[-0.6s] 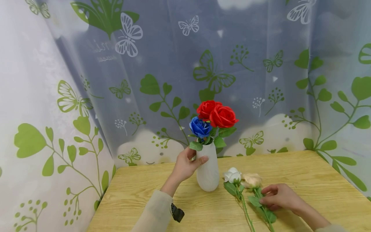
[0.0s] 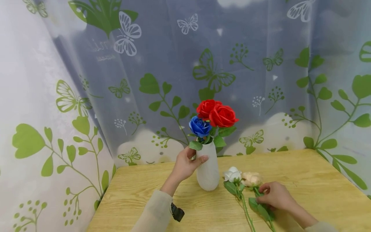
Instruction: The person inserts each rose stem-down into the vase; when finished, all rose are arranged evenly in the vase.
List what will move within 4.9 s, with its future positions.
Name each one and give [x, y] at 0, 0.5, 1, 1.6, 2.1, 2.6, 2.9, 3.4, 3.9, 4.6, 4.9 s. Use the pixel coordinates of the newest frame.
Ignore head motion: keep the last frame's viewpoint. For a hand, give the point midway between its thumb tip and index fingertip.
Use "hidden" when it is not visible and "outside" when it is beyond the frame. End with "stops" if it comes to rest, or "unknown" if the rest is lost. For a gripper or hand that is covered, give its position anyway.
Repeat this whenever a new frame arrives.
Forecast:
peach rose: [252, 180] [252, 171] [270, 142] [300, 124] [303, 109] [290, 104] [269, 108] [258, 110] [246, 111] [233, 122] [230, 124]
right hand: [253, 192] [254, 181] [260, 158] [271, 137] [271, 121] [260, 116] [244, 119] [235, 118] [227, 120] [217, 129] [213, 132]

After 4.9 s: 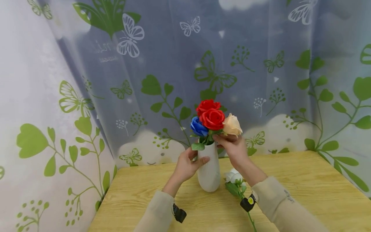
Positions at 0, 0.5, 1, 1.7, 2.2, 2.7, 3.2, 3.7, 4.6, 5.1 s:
white rose: [234, 177] [234, 177] [234, 177] [234, 177] [234, 177] [234, 177] [234, 177] [235, 177] [254, 143] [282, 123]
right hand: [215, 133] [214, 133] [219, 136] [236, 149] [243, 166] [245, 181] [244, 192] [241, 197] [247, 168] [256, 149]

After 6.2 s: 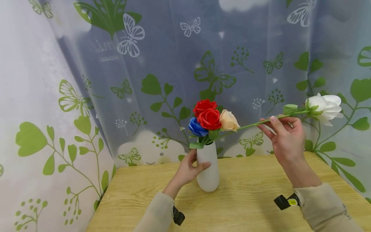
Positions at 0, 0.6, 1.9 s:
white rose: [323, 108] [302, 102] [231, 120]
right hand: [270, 118] [252, 119] [212, 139]

